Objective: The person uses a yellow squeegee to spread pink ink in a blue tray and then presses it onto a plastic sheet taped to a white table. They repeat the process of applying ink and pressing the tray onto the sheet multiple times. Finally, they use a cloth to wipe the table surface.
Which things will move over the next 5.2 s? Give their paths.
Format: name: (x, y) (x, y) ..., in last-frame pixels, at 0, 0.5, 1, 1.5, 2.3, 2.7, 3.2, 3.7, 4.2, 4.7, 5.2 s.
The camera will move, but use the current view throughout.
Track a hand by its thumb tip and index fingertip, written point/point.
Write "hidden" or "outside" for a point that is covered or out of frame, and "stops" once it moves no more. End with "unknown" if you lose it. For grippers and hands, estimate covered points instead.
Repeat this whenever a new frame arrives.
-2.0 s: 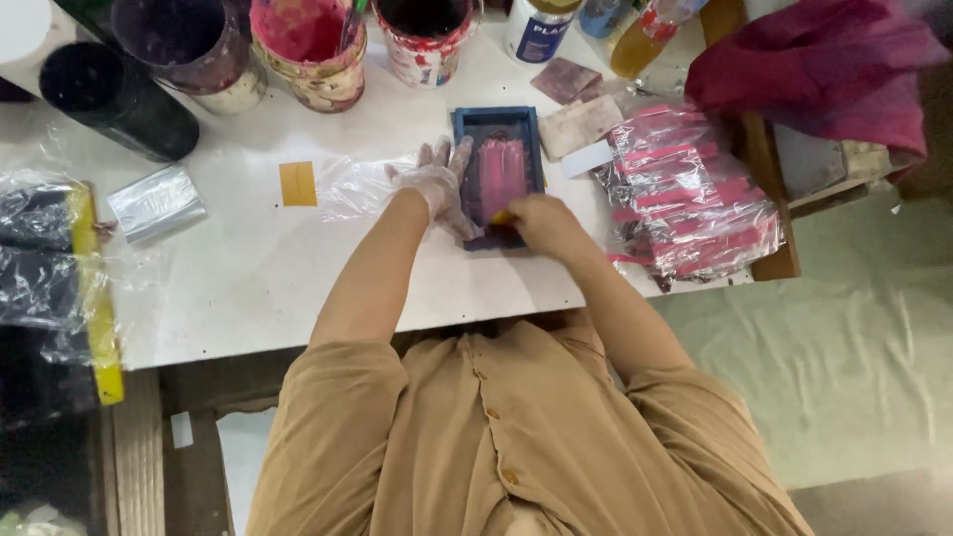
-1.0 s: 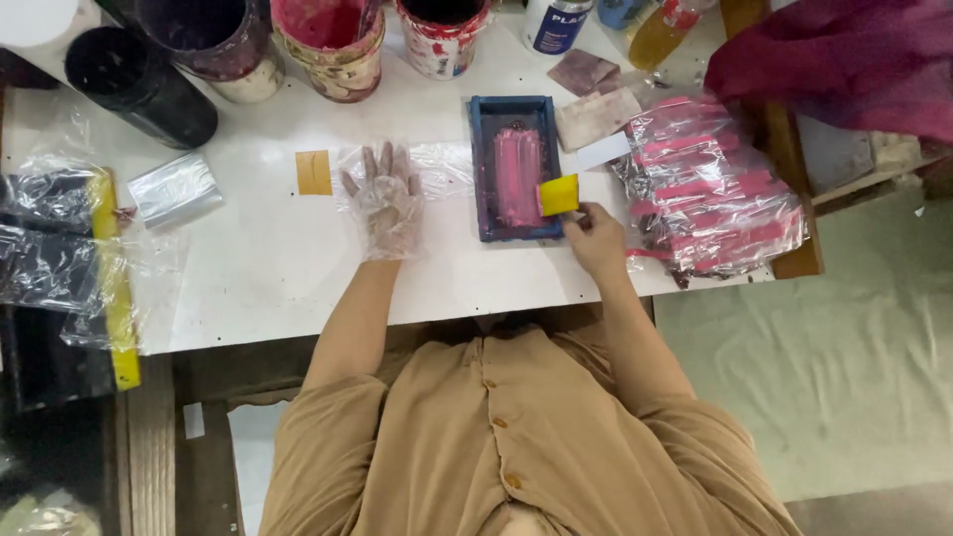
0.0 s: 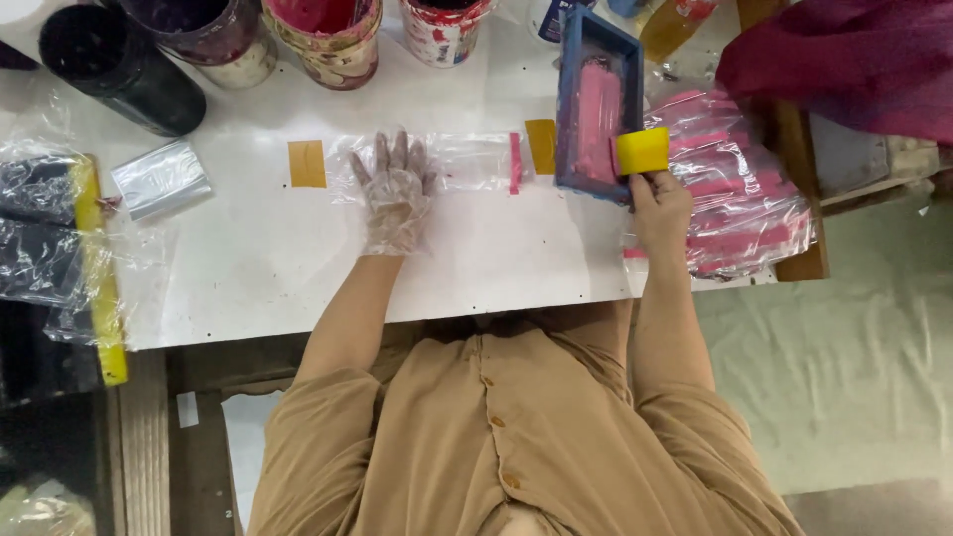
blue screen-printing frame: (599, 107) (600, 111) (601, 112) (603, 114) (599, 115) (599, 115) (596, 118) (593, 122) (543, 129) (525, 123) (574, 122)
yellow squeegee: (642, 150) (639, 153) (638, 157) (638, 158) (635, 162) (636, 161) (634, 162) (631, 162) (584, 164) (570, 159) (613, 163)
left hand: (434, 176)/(420, 145) (505, 190)/(500, 179) (490, 180)/(486, 177) (487, 150)/(479, 134) (493, 113)/(486, 120) (492, 121)/(485, 127) (503, 118)/(498, 102) (527, 172)/(509, 132) (452, 157)/(447, 159) (394, 191)/(356, 153) (411, 170)/(363, 123)
right hand: (636, 175)/(632, 170) (629, 174)/(628, 174) (628, 178)/(627, 178) (630, 177)/(628, 180) (631, 183)/(628, 184) (626, 183)/(628, 192) (627, 182)/(626, 188) (627, 183)/(626, 188) (586, 189)/(588, 188) (567, 181)/(569, 183) (611, 187)/(609, 185)

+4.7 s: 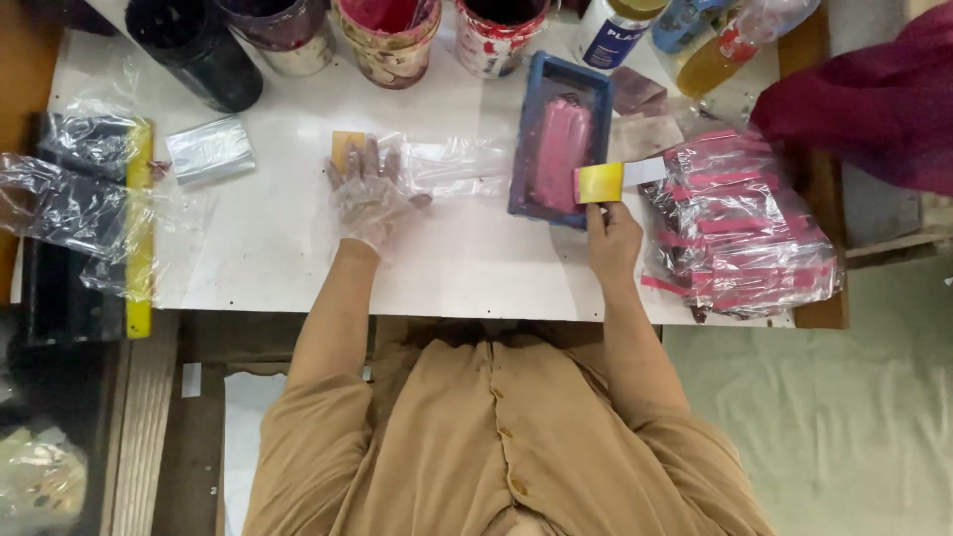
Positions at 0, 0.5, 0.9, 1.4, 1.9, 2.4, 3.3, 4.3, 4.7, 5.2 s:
blue screen-printing frame: (561, 141) (607, 147) (602, 151) (602, 149) (603, 150) (606, 149) (605, 149) (485, 156) stops
yellow squeegee: (599, 183) (640, 193) (632, 198) (631, 199) (631, 201) (635, 201) (634, 201) (524, 188) stops
clear plastic bag with pink strip: (462, 165) (462, 165) (462, 165) (462, 165) (455, 166) (451, 157) (450, 158) (437, 158) stops
left hand: (425, 193)/(393, 152) (444, 174)/(404, 124) (510, 264)/(510, 208) (498, 228)/(495, 174) (383, 165)/(361, 139) (380, 126)/(369, 104) (531, 183)/(523, 145) (453, 195)/(440, 199) (456, 191)/(436, 190) (455, 192)/(435, 186)
right hand: (593, 204)/(595, 206) (635, 215)/(634, 213) (624, 220)/(625, 217) (624, 220)/(625, 219) (624, 220)/(624, 225) (626, 223)/(626, 223) (624, 223)/(624, 223) (521, 211)/(526, 222) (518, 208)/(525, 217) (517, 207)/(527, 212)

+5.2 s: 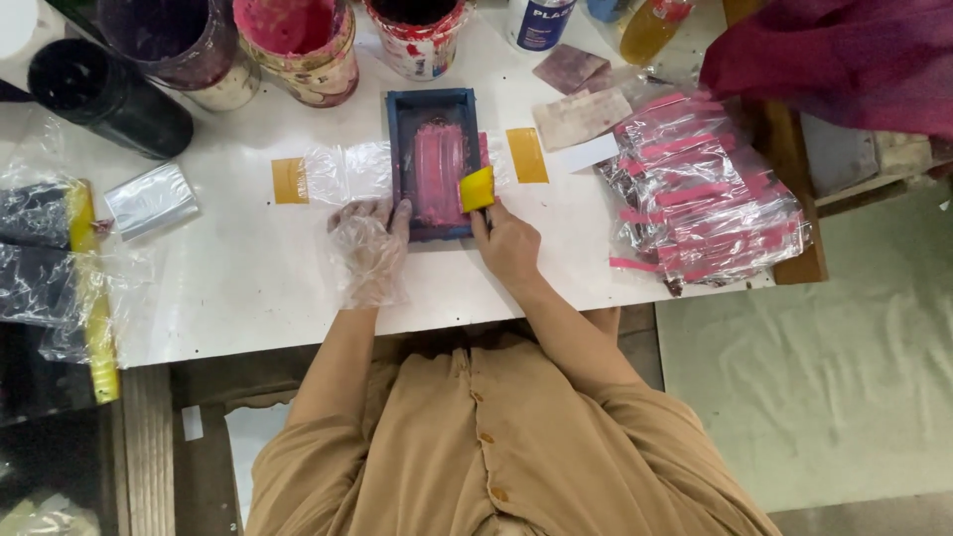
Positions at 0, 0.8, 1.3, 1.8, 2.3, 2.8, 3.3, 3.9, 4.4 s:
yellow squeegee: (476, 189) (481, 191) (474, 191) (460, 170) (437, 152) (448, 209) (440, 129) (434, 149) (444, 182)
left hand: (408, 205)/(389, 202) (426, 253)/(386, 157) (409, 226)/(400, 118) (404, 216)/(410, 126) (381, 155)/(414, 118) (403, 213)/(407, 119) (406, 213)/(403, 121) (400, 214)/(403, 122) (406, 223)/(404, 125)
right hand: (472, 212)/(485, 214) (490, 191)/(505, 189) (483, 188)/(483, 182) (468, 173)/(467, 158) (450, 152)/(443, 153) (457, 212)/(455, 215) (455, 125)/(457, 136) (449, 149)/(449, 161) (461, 182)/(455, 182)

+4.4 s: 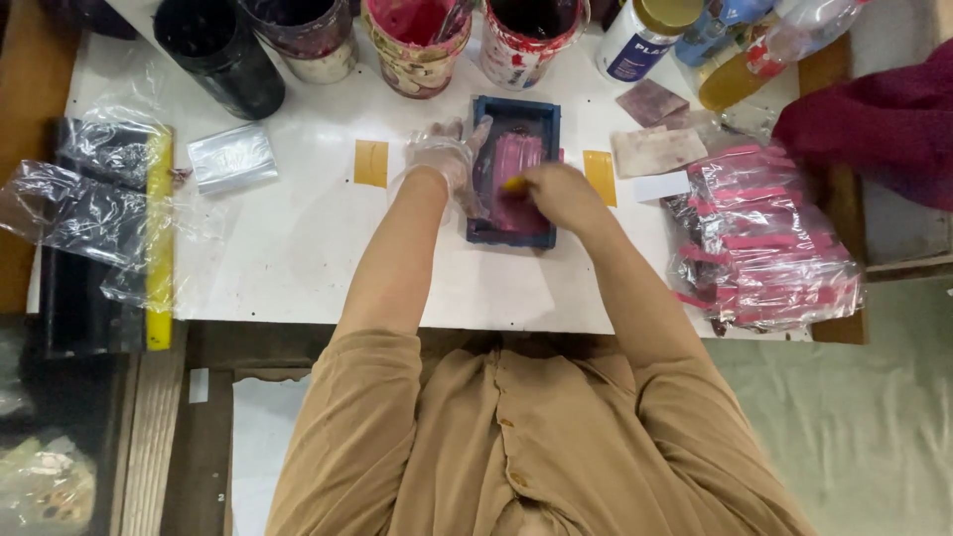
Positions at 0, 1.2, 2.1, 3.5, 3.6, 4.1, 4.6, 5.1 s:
blue screen-printing frame: (514, 171) (514, 171) (514, 171) (514, 171) (514, 171) (514, 163) (515, 162) (539, 157)
yellow squeegee: (515, 185) (524, 145) (505, 205) (525, 230) (525, 230) (524, 226) (528, 224) (559, 220)
left hand: (476, 217)/(488, 123) (476, 208)/(491, 121) (478, 214)/(491, 122) (345, 152)/(326, 127) (354, 144)/(350, 131) (398, 152)/(372, 140) (393, 160)/(384, 152) (391, 156)/(374, 145)
right hand: (534, 187)/(525, 186) (540, 151)/(532, 148) (518, 209)/(513, 216) (549, 230)/(558, 218) (546, 227)/(558, 217) (541, 216)/(553, 213) (550, 216)/(556, 213) (579, 210)/(580, 209)

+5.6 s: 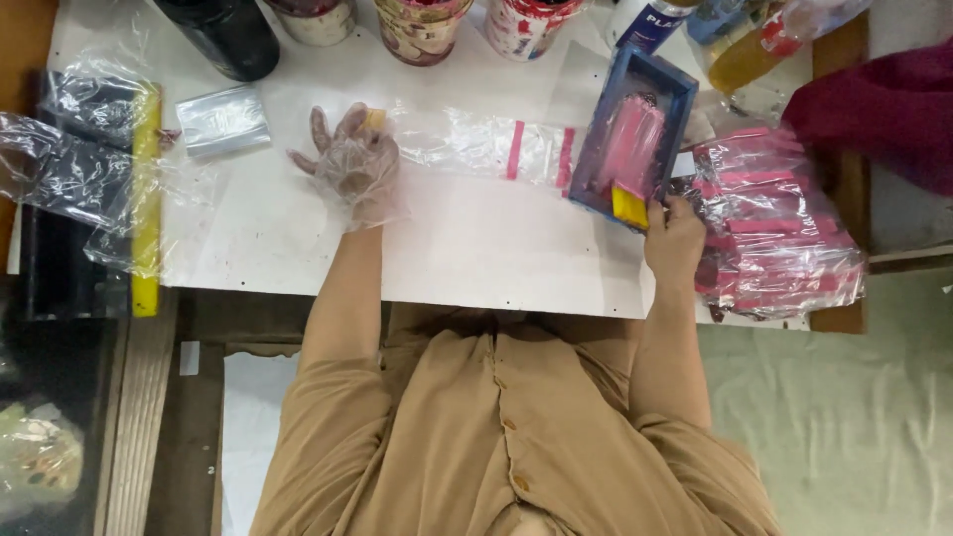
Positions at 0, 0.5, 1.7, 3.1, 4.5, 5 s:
blue screen-printing frame: (631, 140) (502, 151) (476, 142) (467, 148) stops
yellow squeegee: (630, 207) (515, 219) (470, 206) (467, 208) (481, 142) (473, 119)
clear plastic bag with pink strip: (444, 143) (433, 139) (423, 138) stops
left hand: (387, 129)/(382, 122) (379, 126)/(382, 132) (442, 136)/(429, 141) (434, 199)/(430, 101) (430, 202)/(439, 100) (415, 191)/(444, 103)
right hand: (652, 201)/(658, 201) (541, 208)/(546, 205) (495, 201)/(503, 198) (468, 234)/(469, 202) (498, 147)/(490, 140) (490, 128)/(482, 120)

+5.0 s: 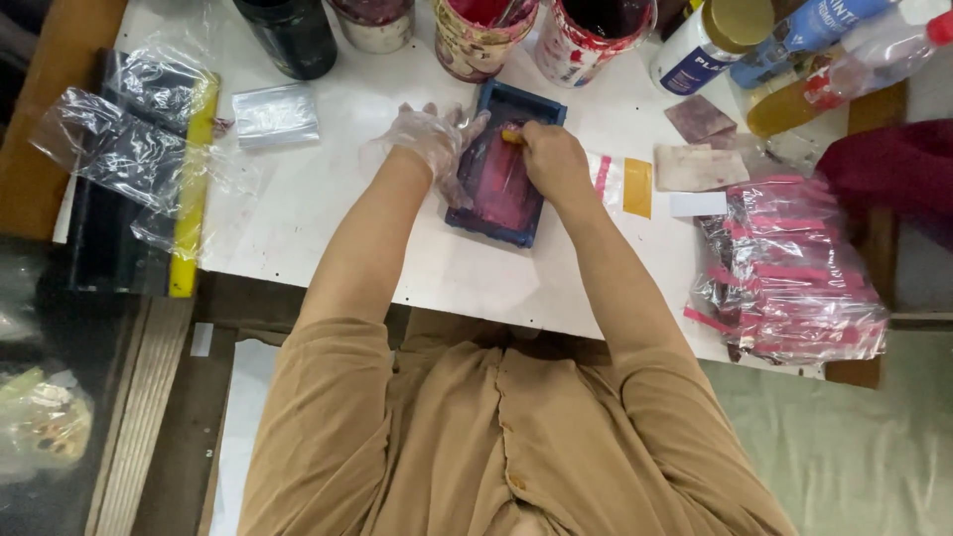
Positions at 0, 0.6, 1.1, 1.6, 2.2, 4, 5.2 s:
yellow squeegee: (512, 136) (509, 139) (488, 210) (519, 126) (489, 205) (508, 222) (502, 218)
left hand: (451, 200)/(489, 118) (448, 197)/(488, 117) (452, 203)/(487, 117) (449, 201)/(488, 116) (453, 202)/(486, 119) (421, 110)/(423, 134) (447, 110)/(417, 79)
right hand: (528, 146)/(521, 137) (518, 143)/(515, 146) (498, 219)/(497, 216) (532, 131)/(525, 132) (504, 210)/(501, 214) (541, 223)/(551, 199) (519, 179)/(541, 166)

